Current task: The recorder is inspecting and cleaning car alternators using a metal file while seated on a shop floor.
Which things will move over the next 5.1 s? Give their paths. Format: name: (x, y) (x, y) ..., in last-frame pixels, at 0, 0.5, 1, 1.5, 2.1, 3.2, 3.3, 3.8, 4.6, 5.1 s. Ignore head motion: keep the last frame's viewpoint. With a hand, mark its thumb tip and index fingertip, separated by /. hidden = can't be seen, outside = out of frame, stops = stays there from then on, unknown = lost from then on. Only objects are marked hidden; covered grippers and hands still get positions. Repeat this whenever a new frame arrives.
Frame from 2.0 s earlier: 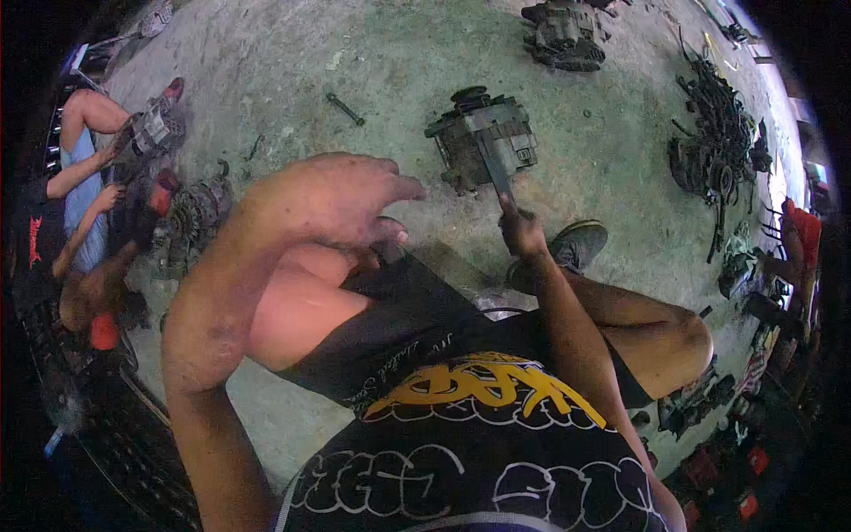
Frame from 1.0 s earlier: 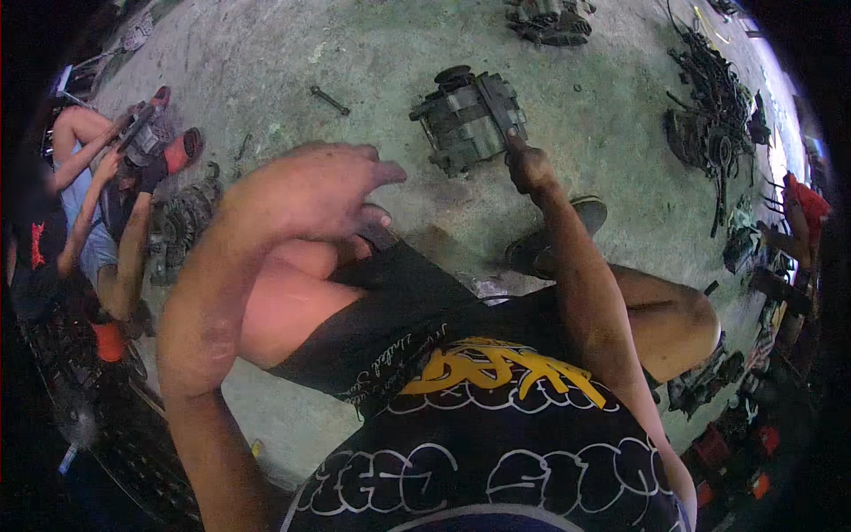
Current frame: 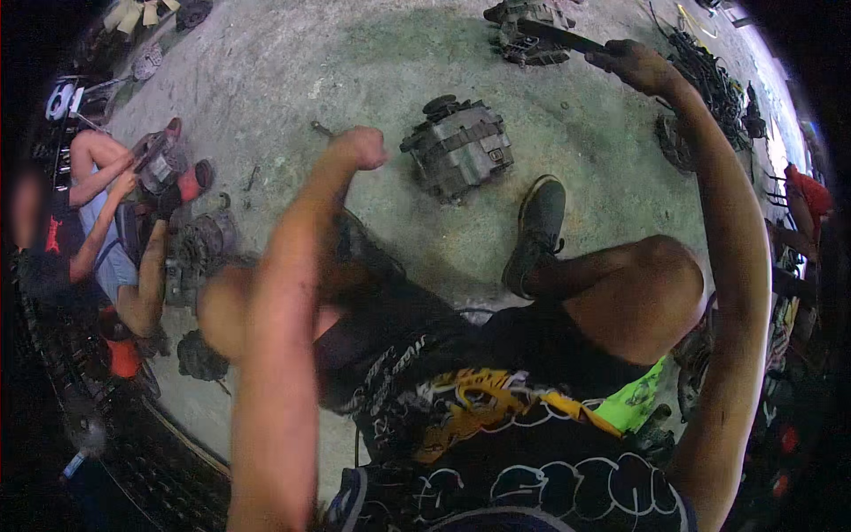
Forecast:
flat dark metal file: (566, 39) (525, 143) (524, 147) (515, 178) (507, 190) (507, 164) (491, 138) (487, 122) (474, 128) (499, 151)
grey car alternator with pulley: (459, 149) (466, 149) (459, 146) (473, 129) (464, 133) (464, 127) (464, 123) (464, 134) (452, 141) (461, 138)
left hand: (393, 161)/(380, 152) (417, 159)/(408, 164) (395, 140)/(399, 152) (435, 115)/(408, 101) (421, 128)/(409, 130) (435, 113)/(428, 117) (439, 107)/(431, 107) (437, 106)/(429, 105) (424, 116)/(419, 111) (435, 111)/(428, 105)
right hand: (590, 61)/(613, 72) (539, 164)/(530, 172) (527, 171)/(520, 180) (517, 214)/(511, 211) (516, 203)/(517, 216) (529, 191)/(526, 166) (516, 172)/(511, 145) (512, 160)/(507, 139) (508, 167)/(500, 144) (521, 182)/(514, 157)

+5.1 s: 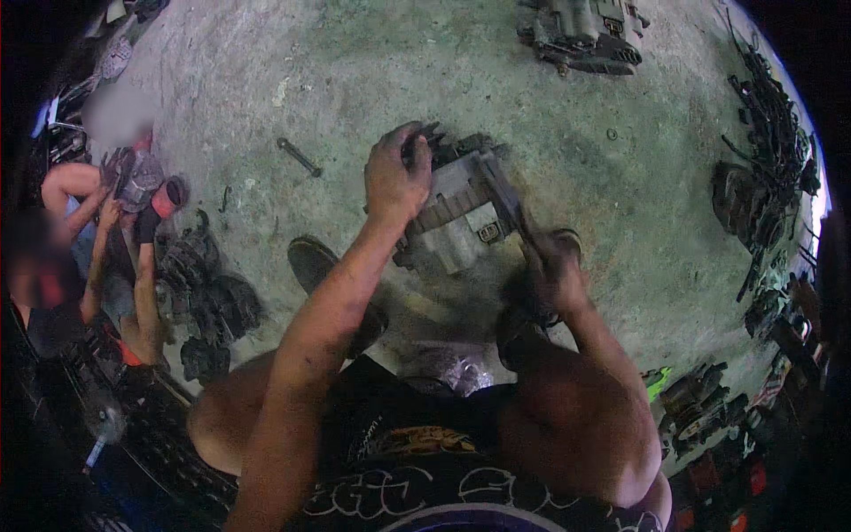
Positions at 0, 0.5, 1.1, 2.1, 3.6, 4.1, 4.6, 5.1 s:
flat dark metal file: (507, 198) (518, 207) (552, 210) (505, 188) (507, 183) (491, 162) (506, 172) (497, 162)
grey car alternator with pulley: (449, 207) (451, 199) (477, 195) (445, 198) (454, 197) stops
left hand: (421, 138)/(413, 124) (434, 138)/(418, 125) (451, 134)/(438, 116) (416, 142)/(404, 124) (423, 139)/(416, 123) (419, 136)/(413, 122) (423, 148)/(410, 115) (420, 150)/(420, 125)
right hand: (529, 246)/(526, 209) (537, 256)/(536, 228) (547, 252)/(547, 230) (522, 242)/(521, 222) (525, 232)/(526, 196) (515, 211)/(515, 177) (529, 222)/(530, 188) (524, 209)/(523, 174)

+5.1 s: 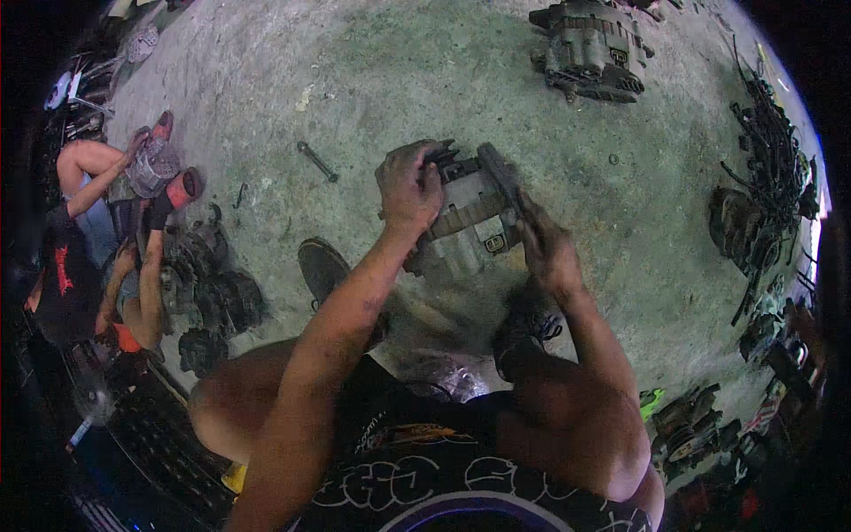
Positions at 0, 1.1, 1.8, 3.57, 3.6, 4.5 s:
flat dark metal file: (504, 182) (460, 156) (481, 162) (472, 165) (471, 160) (485, 154)
left hand: (434, 167)/(436, 144) (428, 169)/(423, 135) (423, 169)/(412, 129) (422, 167)/(423, 136) (423, 167)/(424, 136) (413, 167)/(405, 131)
right hand: (526, 227)/(527, 195) (505, 191)/(498, 162) (511, 191)/(507, 168) (522, 207)/(518, 180) (516, 203)/(511, 175) (519, 197)/(516, 169)

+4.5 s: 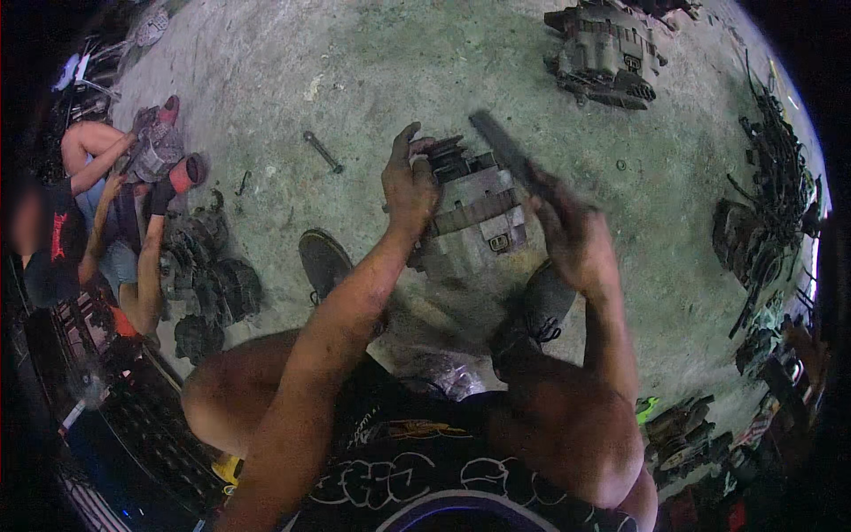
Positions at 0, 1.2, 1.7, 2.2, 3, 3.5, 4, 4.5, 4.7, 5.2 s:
flat dark metal file: (507, 152) (506, 140) (565, 157) (507, 153) (496, 137) (547, 142) (492, 143) (497, 168) (522, 143) (517, 169)
left hand: (433, 160)/(427, 123) (440, 164)/(443, 138) (448, 157)/(442, 136) (444, 162)/(447, 137) (441, 160)/(444, 138) (438, 156)/(439, 137) (432, 155)/(428, 128) (435, 157)/(434, 125) (443, 160)/(442, 126) (441, 166)/(440, 129)
right hand: (539, 198)/(537, 169) (537, 196)/(534, 165) (579, 206)/(582, 177) (543, 206)/(536, 178) (531, 197)/(528, 168) (568, 197)/(568, 166) (522, 202)/(517, 175) (526, 208)/(521, 176) (545, 194)/(546, 169) (541, 219)/(542, 188)

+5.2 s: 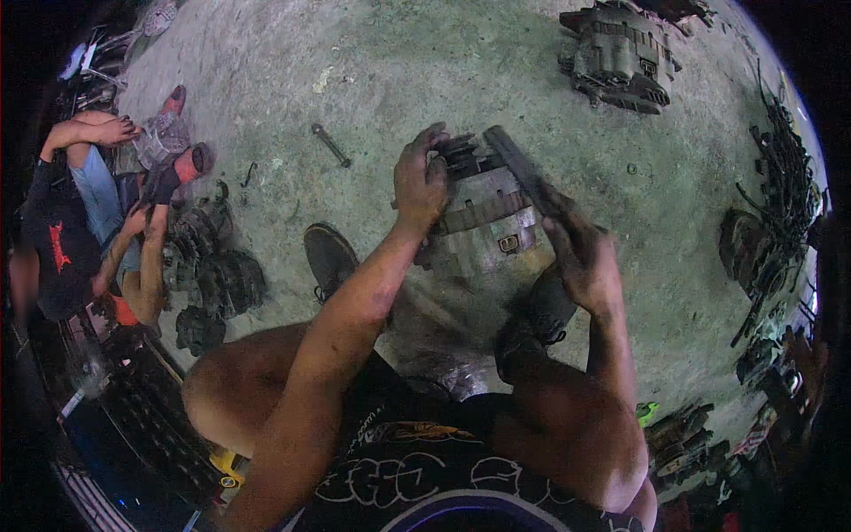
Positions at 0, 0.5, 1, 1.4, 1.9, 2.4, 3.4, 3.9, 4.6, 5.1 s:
flat dark metal file: (520, 169) (512, 149) (503, 154) (537, 197) (700, 237) (491, 394) (148, 474) (161, 466) (526, 320) (635, 242)
grey car alternator with pulley: (476, 214) (484, 213) (475, 215) (472, 222) (460, 256) stops
left hand: (443, 164)/(442, 127) (445, 160)/(443, 124) (453, 151)/(432, 115) (456, 149)/(440, 113) (473, 159)/(468, 127) (427, 303)/(446, 250) (384, 334)/(422, 289) (362, 327)/(383, 275) (365, 367)/(389, 306) (390, 243)/(407, 193)
right hand: (544, 220)/(545, 188) (532, 204)/(529, 164) (534, 206)/(527, 175) (560, 230)/(559, 205) (703, 312)/(711, 236) outside/(307, 526) outside/(243, 531) outside unknown

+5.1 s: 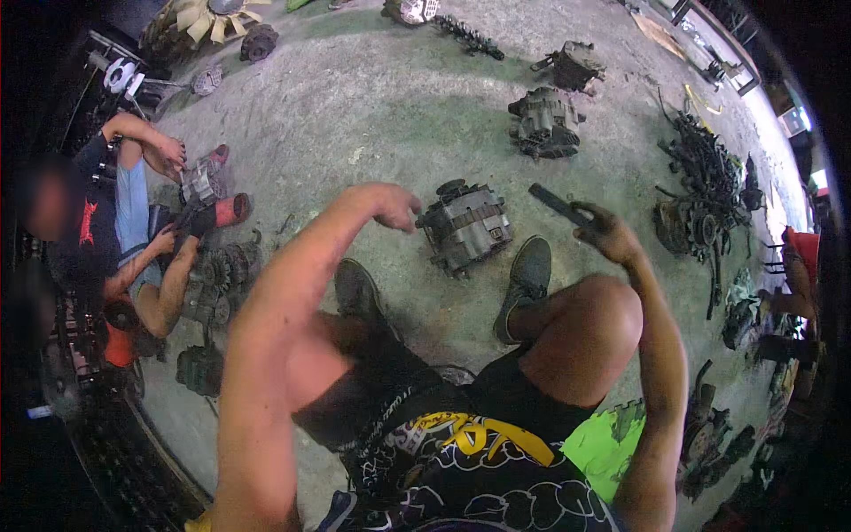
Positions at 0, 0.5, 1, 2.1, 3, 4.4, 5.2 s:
flat dark metal file: (562, 207) (502, 226) (501, 240) (489, 218) (501, 218) (503, 222) (539, 210)
left hand: (411, 233)/(418, 210) (455, 194)/(444, 184) (451, 192)/(445, 184) (451, 190)/(444, 183) (445, 192)/(446, 182) stops
right hand: (577, 230)/(574, 203) (519, 250)/(521, 239) (511, 266)/(511, 244) (507, 252)/(507, 236) (519, 209)/(527, 209) (525, 211)/(535, 213) (548, 209)/(555, 211)

